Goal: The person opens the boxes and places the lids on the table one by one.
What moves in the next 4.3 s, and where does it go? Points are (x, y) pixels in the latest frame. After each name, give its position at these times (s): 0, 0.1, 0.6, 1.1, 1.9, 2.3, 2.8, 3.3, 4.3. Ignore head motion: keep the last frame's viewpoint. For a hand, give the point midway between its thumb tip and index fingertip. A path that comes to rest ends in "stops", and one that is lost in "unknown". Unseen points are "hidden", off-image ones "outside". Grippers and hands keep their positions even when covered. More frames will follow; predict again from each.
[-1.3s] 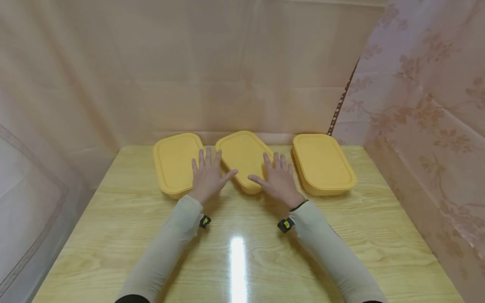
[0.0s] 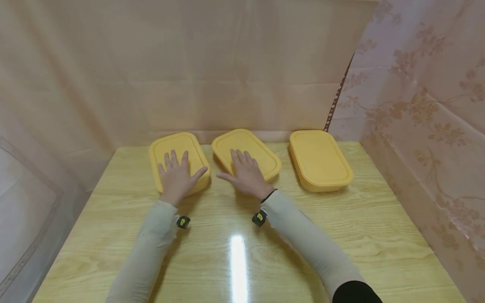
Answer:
yellow plastic box: (196, 189) (196, 189) (196, 189) (196, 189) (196, 189) (196, 189) (189, 191) (187, 189) (185, 188)

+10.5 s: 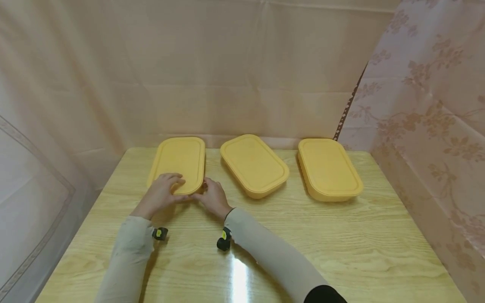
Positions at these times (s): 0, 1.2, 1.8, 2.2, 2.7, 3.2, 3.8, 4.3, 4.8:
yellow plastic box lid: (178, 164) (178, 164) (178, 164) (177, 162) (176, 161) (175, 157) (174, 154) (172, 153) (171, 151)
yellow plastic box: (182, 200) (184, 197) (185, 197) (185, 196) (186, 193) (189, 185) (188, 175) (186, 172) (185, 171)
left hand: (187, 189) (188, 193) (187, 191) (186, 189) (184, 186) (181, 182) (175, 179) (171, 179) (167, 178)

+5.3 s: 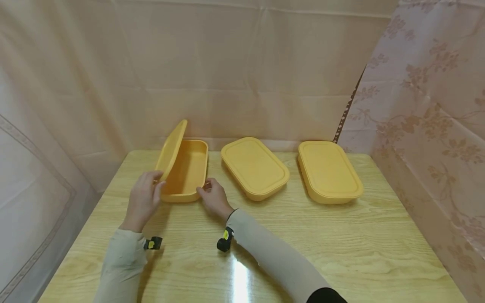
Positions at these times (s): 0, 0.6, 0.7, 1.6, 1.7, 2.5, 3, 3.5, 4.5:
yellow plastic box lid: (171, 151) (169, 150) (168, 150) (162, 151) (161, 151) (157, 151) (155, 153) (153, 155) (155, 160)
left hand: (164, 178) (159, 175) (157, 175) (150, 175) (149, 175) (145, 176) (143, 176) stops

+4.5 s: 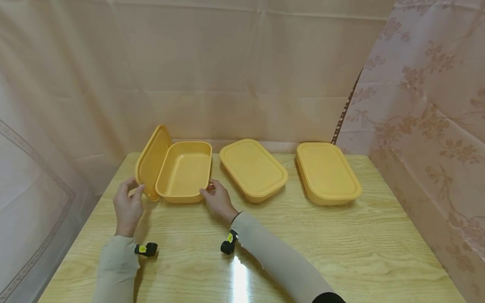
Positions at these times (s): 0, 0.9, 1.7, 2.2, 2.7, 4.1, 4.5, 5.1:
yellow plastic box lid: (153, 162) (153, 162) (152, 162) (152, 162) (151, 163) (142, 166) (140, 168) (137, 172)
left hand: (141, 182) (143, 183) (140, 179) (138, 180) (133, 178) (120, 185) (116, 187) (112, 193)

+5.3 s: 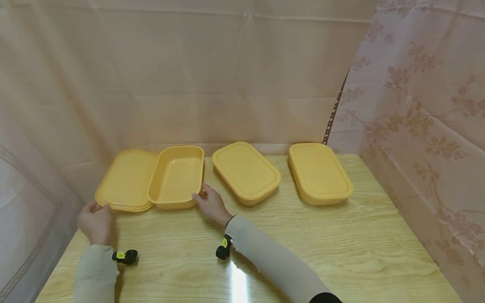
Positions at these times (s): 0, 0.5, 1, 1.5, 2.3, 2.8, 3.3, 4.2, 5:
left hand: (102, 204) (103, 209) (103, 213) (107, 215) (107, 219) (107, 219) (104, 218) (111, 193) (141, 174)
right hand: (197, 188) (197, 189) (196, 190) (196, 190) (193, 190) (195, 193) (195, 193) (198, 183) (208, 172)

